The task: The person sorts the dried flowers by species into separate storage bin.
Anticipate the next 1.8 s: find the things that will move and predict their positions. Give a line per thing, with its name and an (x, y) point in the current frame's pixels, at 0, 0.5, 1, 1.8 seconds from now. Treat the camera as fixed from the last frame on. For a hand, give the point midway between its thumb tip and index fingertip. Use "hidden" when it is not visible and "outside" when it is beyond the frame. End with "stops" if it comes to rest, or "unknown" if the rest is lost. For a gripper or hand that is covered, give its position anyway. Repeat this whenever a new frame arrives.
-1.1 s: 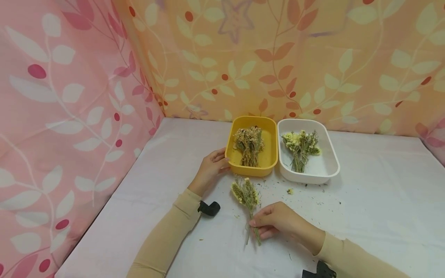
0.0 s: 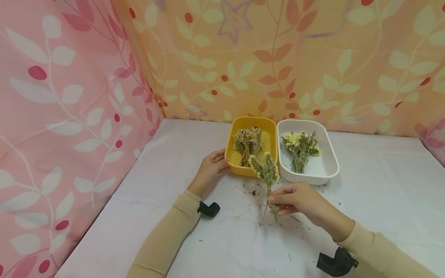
bunch of pale yellow dried flowers: (268, 178) (275, 166) (286, 152) (294, 142)
right hand: (267, 201) (274, 188) (285, 171) (291, 156)

